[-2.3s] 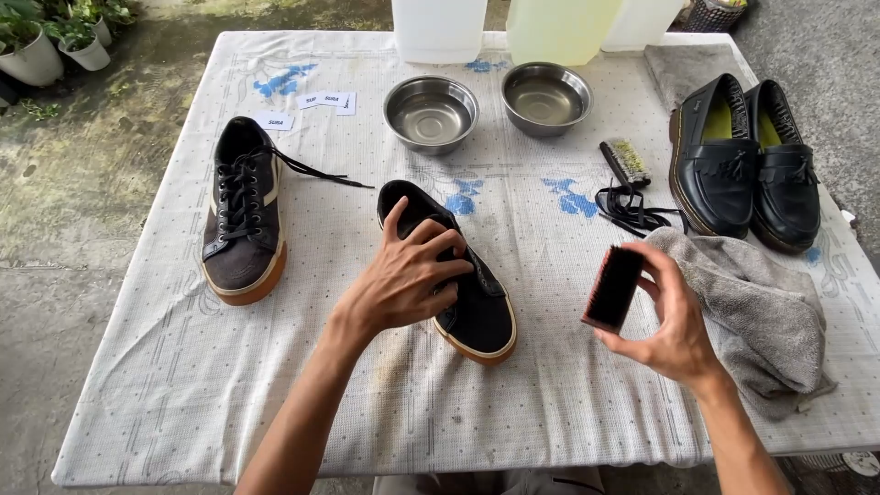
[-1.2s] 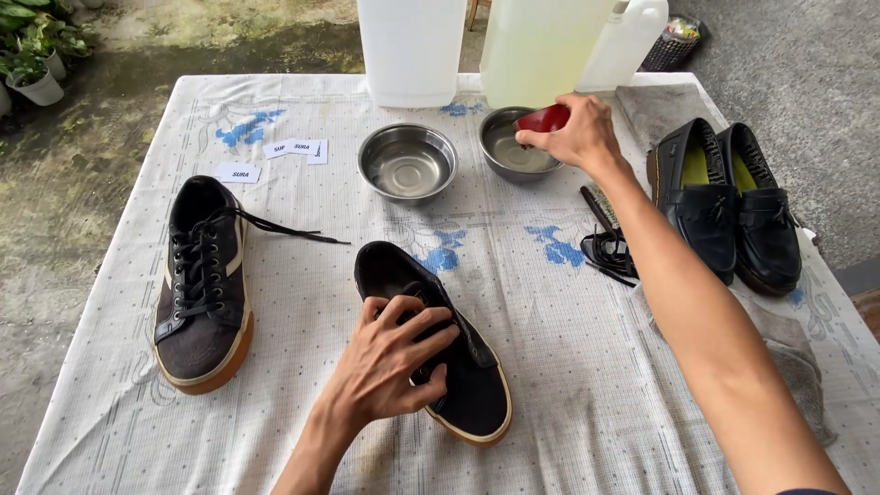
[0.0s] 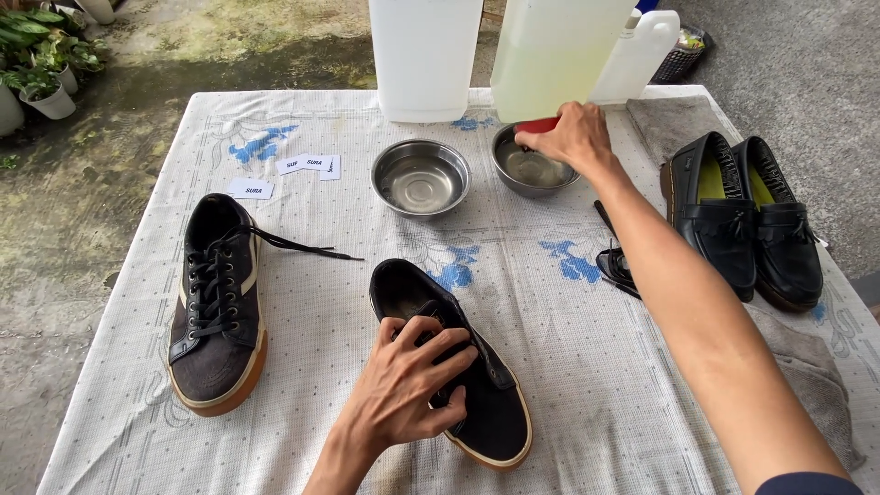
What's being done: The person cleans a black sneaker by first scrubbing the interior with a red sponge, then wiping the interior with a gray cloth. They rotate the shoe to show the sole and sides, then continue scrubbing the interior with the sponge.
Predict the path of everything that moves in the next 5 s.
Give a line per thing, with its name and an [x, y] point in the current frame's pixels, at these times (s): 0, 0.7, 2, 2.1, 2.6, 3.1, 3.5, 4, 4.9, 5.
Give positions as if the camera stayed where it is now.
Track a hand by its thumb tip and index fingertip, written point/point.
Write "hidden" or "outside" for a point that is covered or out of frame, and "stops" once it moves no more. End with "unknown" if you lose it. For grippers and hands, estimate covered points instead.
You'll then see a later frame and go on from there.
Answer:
unlaced black sneaker: [454, 362] [457, 363] [459, 370] [458, 365] [454, 364] [455, 372] [484, 382] [489, 381] [498, 371] [494, 378]
red brush with black bristles: [538, 128] [542, 127] [576, 171] [576, 215] [608, 434] [578, 476] [634, 425] [617, 423] [611, 403] [614, 403]
left hand: [466, 390]/[475, 355] [465, 391]/[476, 356] [468, 392]/[476, 350] [461, 391]/[470, 358] [476, 371]/[432, 341] [472, 362]/[446, 340] [513, 365]/[489, 363] [500, 384]/[477, 365] [476, 383]/[453, 312] [483, 410]/[468, 326]
right hand: [513, 135]/[561, 137] [517, 144]/[561, 109] [607, 153]/[562, 161] [623, 199]/[570, 198] [683, 447]/[571, 394] [643, 488]/[548, 444] [695, 452]/[622, 382] [645, 450]/[603, 366] [639, 436]/[600, 362] [648, 435]/[599, 356]

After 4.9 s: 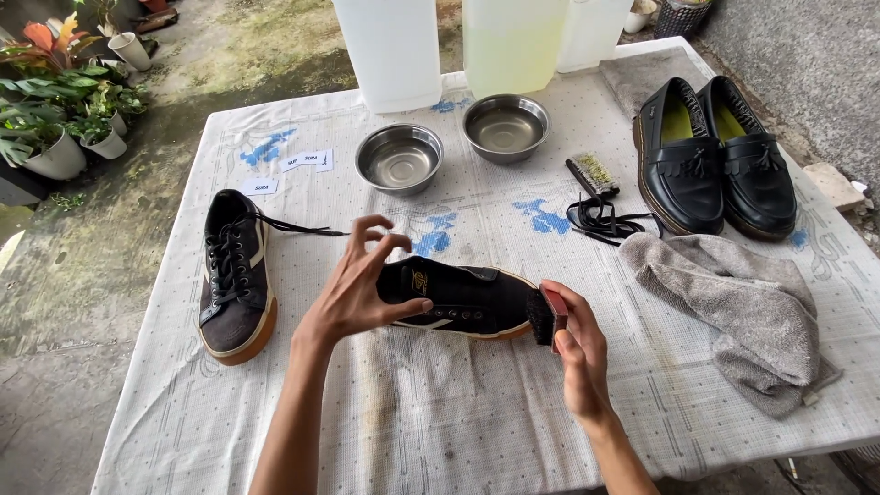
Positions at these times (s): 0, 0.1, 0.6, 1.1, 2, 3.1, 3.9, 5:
unlaced black sneaker: [451, 298] [445, 303] [416, 322] [417, 335] [416, 338] [425, 338] [416, 339] [428, 341]
red brush with black bristles: [547, 315] [547, 312] [513, 278] [461, 265] [484, 255] [468, 281] [451, 288] [478, 267]
left hand: [430, 307]/[410, 254] [436, 327]/[422, 263] [427, 320]/[428, 291] [426, 378]/[424, 296] [408, 321]/[426, 312] [438, 340]/[429, 296] [445, 350]/[432, 282] [418, 289]/[423, 286]
right hand: [562, 333]/[544, 287] [564, 329]/[541, 280] [485, 291]/[522, 252] [439, 292]/[459, 245] [461, 281]/[488, 238] [450, 315]/[470, 257] [430, 324]/[450, 264] [461, 297]/[480, 251]

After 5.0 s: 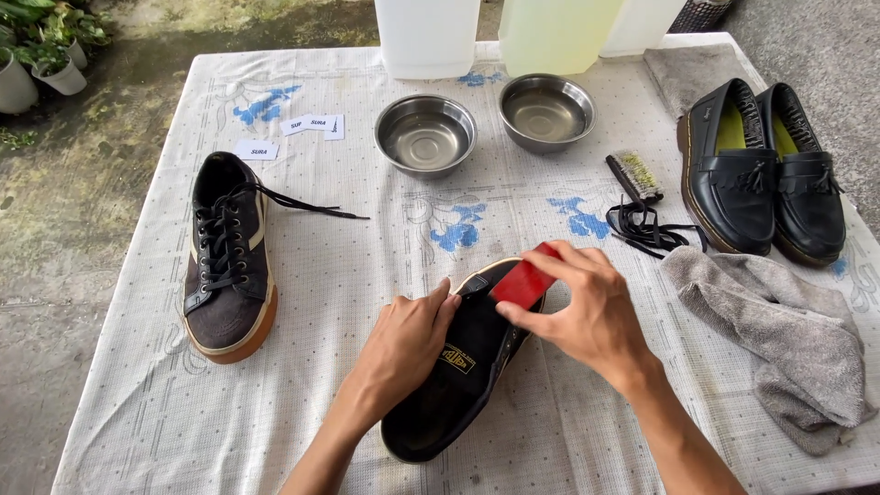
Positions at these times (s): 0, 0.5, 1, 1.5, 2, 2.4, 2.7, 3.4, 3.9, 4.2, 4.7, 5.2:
red brush with black bristles: [525, 279] [494, 295] [520, 267] [489, 298] [486, 294] [485, 299] [491, 300] [504, 288] [509, 254] [497, 257] [516, 250] [506, 283]
left hand: [455, 299]/[454, 292] [445, 293]/[439, 339] [444, 292]/[441, 342] [442, 290]/[441, 341] [443, 290]/[442, 344] [446, 291]/[442, 342] [449, 307]/[459, 280] [448, 370]/[468, 289] [443, 379]/[470, 297] [458, 395]/[476, 300] [459, 405]/[476, 301] [455, 383]/[465, 295]
right hand: [505, 313]/[527, 260] [470, 328]/[496, 272] [494, 301]/[519, 250] [473, 350]/[491, 253] [471, 339]/[492, 243] [478, 354]/[483, 265] [488, 347]/[481, 281] [492, 328]/[502, 266] [498, 297]/[502, 237] [466, 286]/[501, 237] [487, 264]/[545, 250] [484, 318]/[507, 268]

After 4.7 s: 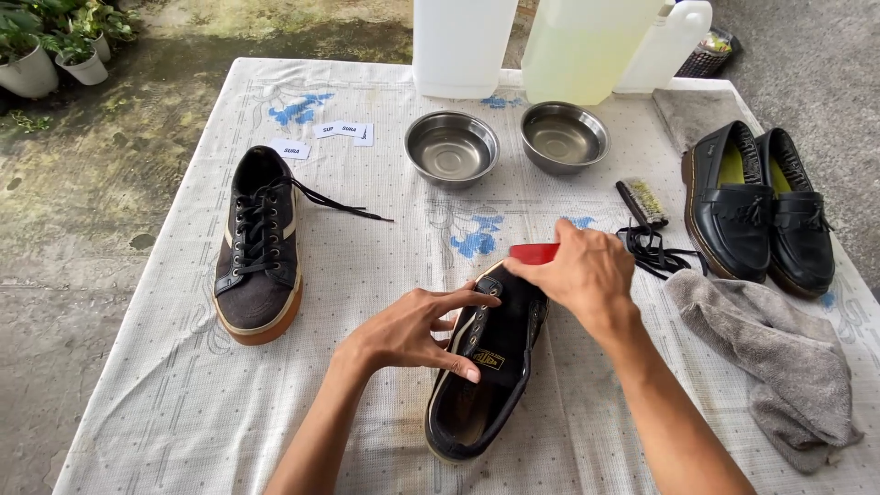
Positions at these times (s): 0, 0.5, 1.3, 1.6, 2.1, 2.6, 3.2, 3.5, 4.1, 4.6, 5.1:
red brush with black bristles: [535, 256] [525, 286] [557, 262] [559, 263] [521, 285] [529, 281] [509, 324] [500, 336] [498, 311] [489, 333] [500, 322]
left hand: [482, 391]/[496, 300] [479, 370]/[486, 294] [481, 376]/[487, 295] [478, 373]/[486, 295] [481, 375]/[488, 294] [480, 360]/[487, 292] [469, 395]/[494, 278] [460, 405]/[489, 282] [450, 414]/[485, 266] [460, 415]/[489, 281] [463, 412]/[489, 282]
right hand: [508, 267]/[561, 259] [503, 316]/[526, 272] [544, 297]/[552, 243] [548, 306]/[550, 246] [510, 333]/[505, 271] [513, 322]/[526, 255] [500, 379]/[501, 282] [496, 390]/[492, 277] [495, 361]/[505, 252] [492, 373]/[493, 267] [503, 372]/[504, 269]

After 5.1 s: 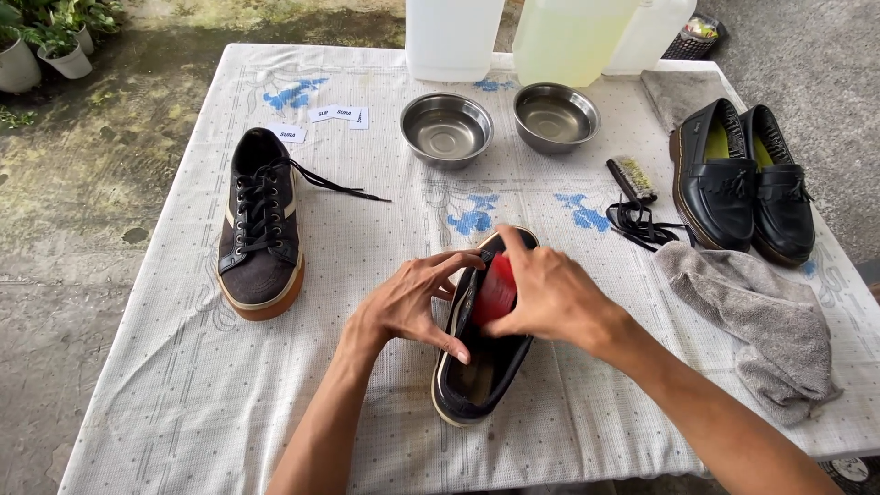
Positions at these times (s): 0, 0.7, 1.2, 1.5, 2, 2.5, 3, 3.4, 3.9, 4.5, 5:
red brush with black bristles: [496, 292] [495, 283] [491, 277] [489, 283] [488, 290] [485, 280] [475, 292] [486, 287] [487, 324] [486, 321] [576, 270]
left hand: [463, 376]/[485, 255] [465, 374]/[484, 257] [464, 376]/[484, 255] [465, 375]/[485, 253] [465, 371]/[483, 252] [467, 373]/[486, 250] [467, 377]/[485, 254] [465, 374]/[482, 257] [460, 373]/[476, 259] [468, 376]/[486, 258] [480, 366]/[488, 257]
right hand: [500, 339]/[500, 241] [484, 325]/[510, 265] [507, 320]/[508, 196] [508, 329]/[492, 205] [502, 353]/[483, 230] [509, 316]/[493, 199] [483, 330]/[489, 207] [500, 315]/[497, 206] [505, 366]/[476, 242] [508, 361]/[481, 243] [573, 321]/[599, 196]

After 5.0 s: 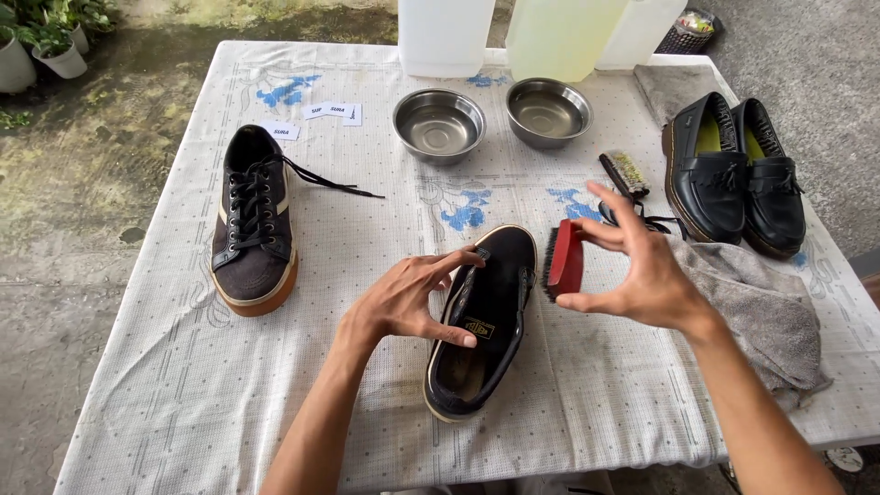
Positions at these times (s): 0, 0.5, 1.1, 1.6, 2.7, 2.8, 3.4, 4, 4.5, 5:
unlaced black sneaker: [481, 320] [493, 321] [500, 325] [549, 291] [544, 328] [539, 328] [550, 339] [532, 333] [541, 332] [542, 336]
red brush with black bristles: [564, 260] [607, 262] [656, 303] stops
gray cloth: [759, 316] [759, 316] [759, 316] [754, 315] [684, 349] [680, 350] [662, 361] [659, 347] [676, 375] [660, 349]
left hand: [474, 357]/[482, 251] [477, 342]/[493, 314] [478, 323]/[479, 320] [515, 256]/[540, 250] [538, 262]/[537, 252] [507, 257]/[532, 252] [543, 333]/[543, 287] [522, 380]/[541, 282] [530, 378]/[537, 278] [534, 400]/[533, 283]
right hand: [566, 312]/[590, 189] [589, 291]/[589, 243] [591, 348]/[617, 297] [709, 329]/[731, 290] [543, 347]/[533, 295] [541, 354]/[522, 310] [643, 333]/[609, 320] [578, 378]/[544, 346] [672, 343]/[642, 323] [574, 363]/[557, 342]

